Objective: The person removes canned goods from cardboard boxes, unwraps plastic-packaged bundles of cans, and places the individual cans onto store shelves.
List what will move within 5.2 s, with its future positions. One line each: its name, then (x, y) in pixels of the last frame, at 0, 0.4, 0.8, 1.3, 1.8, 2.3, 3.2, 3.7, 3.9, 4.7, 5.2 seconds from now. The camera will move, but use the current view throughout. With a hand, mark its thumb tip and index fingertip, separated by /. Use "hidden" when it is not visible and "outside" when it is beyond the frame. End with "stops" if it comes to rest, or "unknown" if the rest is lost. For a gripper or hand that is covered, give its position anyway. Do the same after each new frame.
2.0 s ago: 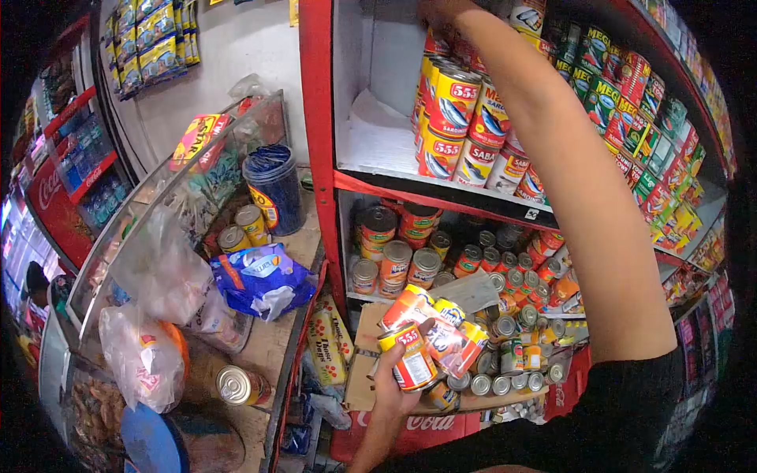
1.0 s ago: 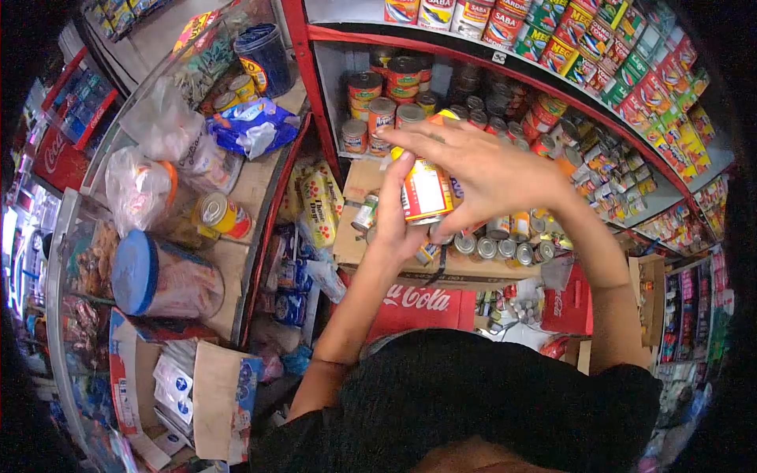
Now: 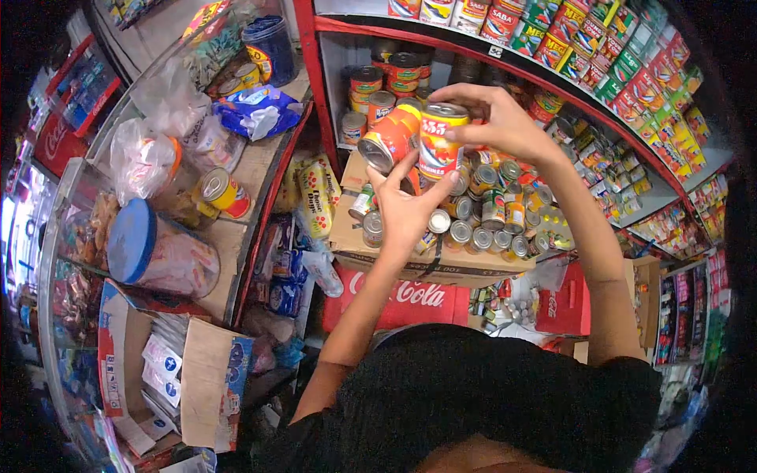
red and yellow 555 sardine can: (441, 141) (417, 135) (395, 33) outside outside outside hidden hidden hidden hidden hidden
yellow Argentina corned beef can: hidden hidden hidden (388, 146) (380, 141) (399, 146) (471, 165) (591, 256) (613, 267) (641, 287) (647, 301)
yellow Argentina corned beef can: hidden hidden hidden (400, 168) (393, 160) (411, 170) (487, 205) (587, 286) (616, 287) (647, 298) (658, 299)
yellow Argentina corned beef can: (392, 137) (379, 139) (376, 124) (355, 127) (352, 127) (370, 132) (444, 128) (583, 221) (607, 237) (634, 274) (637, 300)
orange promo sleeve with clear plastic wrap: (396, 141) (382, 140) (396, 143) (374, 149) (370, 145) (387, 152) (458, 174) (581, 262) (603, 273) (637, 298) (644, 313)
left hand: (451, 177)/(420, 157) (434, 173)/(412, 158) (427, 163)/(401, 135) (399, 162)/(381, 139) (387, 154)/(373, 137) (401, 164)/(390, 143) (460, 179)/(417, 127) (585, 270)/(559, 202) (601, 268)/(600, 218) (630, 286)/(628, 265) (628, 297)/(625, 285)
right hand: (452, 137)/(433, 103) (443, 132)/(409, 93) (401, 25)/outside outside outside outside (510, 181)/(494, 146) (589, 276)/(603, 242) (609, 282)/(629, 252) (653, 293)/(655, 287) (664, 307)/(667, 305)

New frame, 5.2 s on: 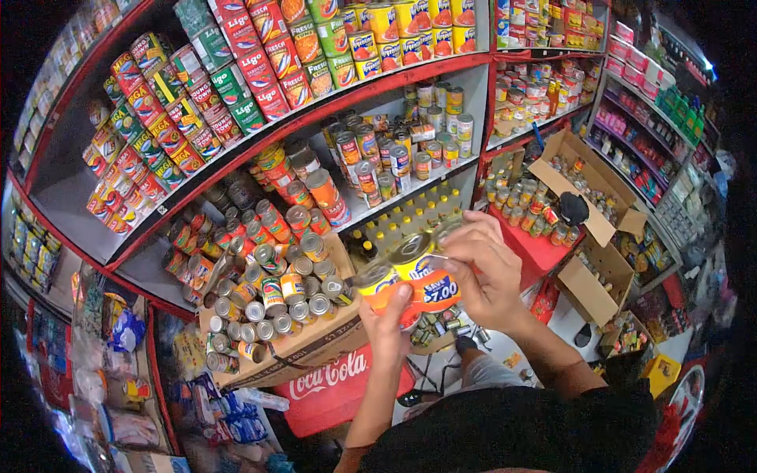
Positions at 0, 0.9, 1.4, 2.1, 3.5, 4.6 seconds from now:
yellow Argentina corned beef can: (425, 272) (496, 151) (505, 148) (451, 173) (486, 186) (467, 239)
yellow Argentina corned beef can: (455, 246) (512, 127) (515, 127) (478, 156) (510, 171) (495, 225)
yellow Argentina corned beef can: (383, 296) (486, 180) (487, 167) (419, 187) (461, 191) hidden
orange promo sleeve with clear plastic wrap: (434, 291) (510, 160) (518, 160) (462, 185) (502, 198) (486, 248)
left hand: (397, 288)/(391, 276) (495, 169)/(478, 161) (501, 165)/(475, 160) (434, 190)/(417, 181) (482, 204)/(465, 171) (484, 235)/(469, 221)
right hand: (448, 261)/(446, 255) (541, 111)/(526, 95) (519, 130)/(511, 103) (471, 153)/(450, 138) (508, 170)/(483, 166) (493, 224)/(474, 224)

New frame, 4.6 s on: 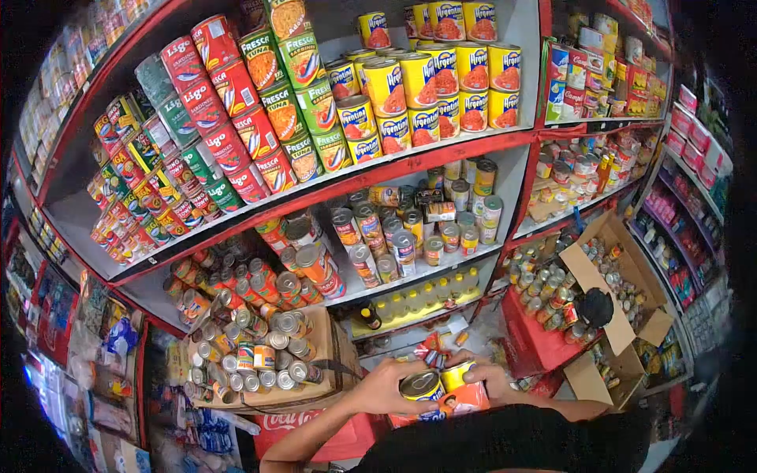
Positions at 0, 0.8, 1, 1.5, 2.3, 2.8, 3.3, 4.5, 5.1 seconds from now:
yellow Argentina corned beef can: (422, 393) (428, 376) (434, 369) (432, 370) (434, 358) (444, 358) (457, 341) (465, 307) (445, 195)
yellow Argentina corned beef can: (462, 384) (469, 373) (473, 366) (471, 361) (474, 358) (479, 354) (490, 358) (478, 374) (435, 364)
yellow Argentina corned beef can: hidden hidden hidden hidden hidden hidden (426, 369) (413, 376) (396, 379)
orange promo sleeve with clear plastic wrap: (440, 408) (440, 399) (444, 394) (442, 394) (442, 385) (453, 386) (456, 369) (444, 382) (412, 382)
left hand: (434, 405)/(429, 378) (438, 385)/(436, 370) (449, 383)/(440, 365) (449, 382)/(432, 360) (444, 369)/(442, 347) (456, 369)/(451, 353) (462, 349)/(465, 336) (426, 389)/(459, 365) (410, 391)/(451, 366)
right hand: (464, 378)/(447, 367) (477, 378)/(473, 358) (476, 376)/(457, 349) (469, 373)/(464, 351) (463, 371)/(457, 343) (465, 362)/(446, 330) (464, 343)/(445, 325) (478, 286)/(470, 269) (478, 192)/(465, 163)

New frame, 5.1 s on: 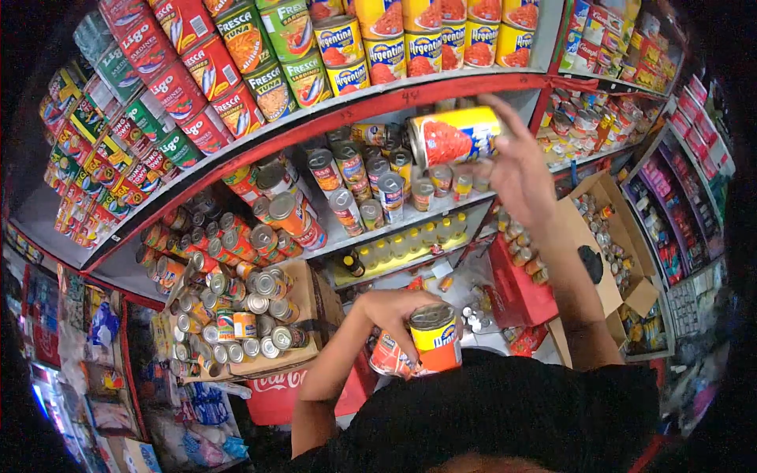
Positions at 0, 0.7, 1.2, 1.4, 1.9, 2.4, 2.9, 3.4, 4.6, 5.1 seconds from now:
yellow Argentina corned beef can: (455, 136) outside outside stops
yellow Argentina corned beef can: (436, 337) (401, 227) (385, 233) (384, 235) (388, 237) (397, 229) (388, 129) (413, 100) (427, 149) (431, 157)
yellow Argentina corned beef can: (393, 355) (392, 287) (381, 290) (382, 292) (387, 295) (397, 289) (354, 210) (355, 195) (385, 224) (411, 242)
orange promo sleeve with clear plastic wrap: (412, 358) (405, 267) (393, 270) (396, 273) (400, 276) (409, 272) (396, 190) (396, 169) (408, 209) (425, 223)
left hand: (409, 369)/(454, 339) (407, 258)/(402, 209) (389, 264)/(380, 217) (391, 267)/(382, 221) (398, 266)/(387, 223) (408, 263)/(395, 218) (418, 160)/(398, 120) (411, 154)/(417, 128) (429, 195)/(429, 156) (448, 206)/(436, 158)
right hand: (500, 137)/(480, 100) outside outside outside outside outside (388, 133)/(372, 98) (414, 83)/(379, 71) (444, 121)/(451, 108) (464, 123)/(455, 111)

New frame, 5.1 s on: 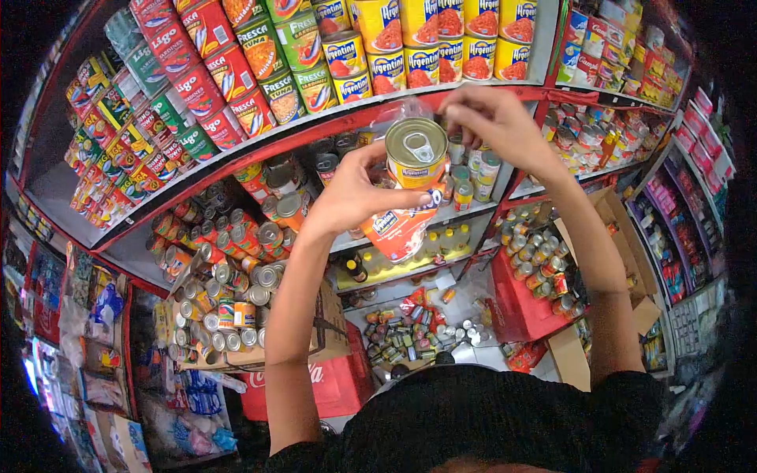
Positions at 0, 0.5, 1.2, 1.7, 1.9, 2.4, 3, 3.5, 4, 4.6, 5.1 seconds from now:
yellow Argentina corned beef can: (416, 158) (418, 132) (470, 49) (438, 38) (434, 56) (401, 82) outside outside outside outside hidden
yellow Argentina corned beef can: (395, 234) (387, 218) (367, 233) (370, 242) (377, 228) (405, 215) (403, 222) (380, 232) (386, 246) (381, 251) (456, 245)
orange promo sleeve with clear plastic wrap: (409, 219) (405, 202) (393, 205) (393, 214) (397, 199) (418, 183) (421, 188) (393, 201) (399, 215) (385, 217) (453, 210)
left hand: (428, 202)/(422, 160) (423, 184)/(426, 151) (392, 206)/(398, 171) (396, 213)/(400, 175) (401, 198)/(396, 156) (421, 178)/(360, 105) (424, 186)/(384, 107) (397, 202)/(358, 129) (402, 216)/(363, 142) (387, 213)/(343, 167) (443, 200)/(409, 166)
right hand: (449, 129)/(442, 118) (413, 143)/(407, 105) (517, 22)/(494, 27) (469, 7)/(443, 5) (455, 25)/(432, 45) (432, 71)/(414, 75) outside outside outside (362, 58)/(373, 53) (452, 251)/(448, 212)

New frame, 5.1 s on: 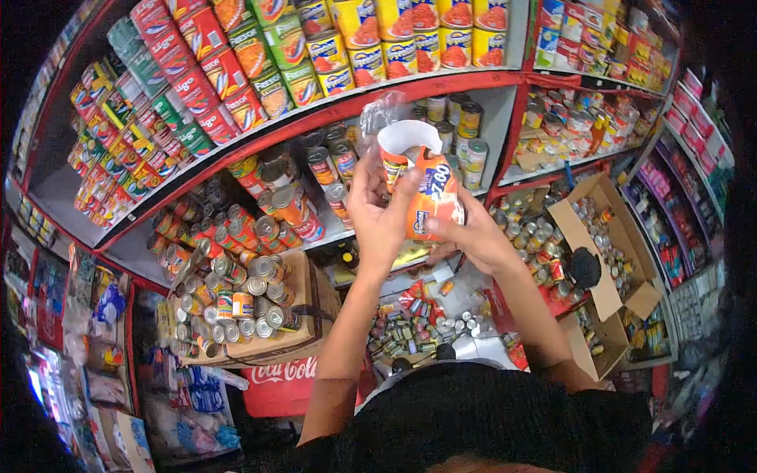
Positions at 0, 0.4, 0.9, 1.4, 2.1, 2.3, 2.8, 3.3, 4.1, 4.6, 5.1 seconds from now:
yellow Argentina corned beef can: (433, 216) (458, 213) (457, 252) (480, 214) (501, 210) (521, 182) (501, 201) (474, 236) (426, 226) (425, 225) (442, 227)
orange promo sleeve with clear plastic wrap: (428, 183) (460, 198) (449, 214) (458, 198) (466, 187) (495, 196) (463, 191) (459, 190) (438, 216) (533, 255) (521, 305)
left hand: (415, 172)/(384, 146) (432, 169)/(429, 160) (414, 170)/(413, 150) (411, 207)/(417, 196) (468, 241)/(468, 235) (481, 306)/(485, 301) (466, 235)/(468, 205) (487, 257)/(489, 205) (426, 245)/(392, 207) (398, 214)/(403, 223) (432, 230)/(413, 181)
right hand: (428, 221)/(426, 188) (456, 230)/(464, 196) (475, 252)/(465, 212) (516, 213)/(483, 176) (505, 196)/(475, 194) (525, 182)/(506, 180) (496, 202)/(471, 195) (496, 188)/(468, 186) (489, 230)/(484, 193) (511, 200)/(506, 171) (493, 287)/(469, 253)

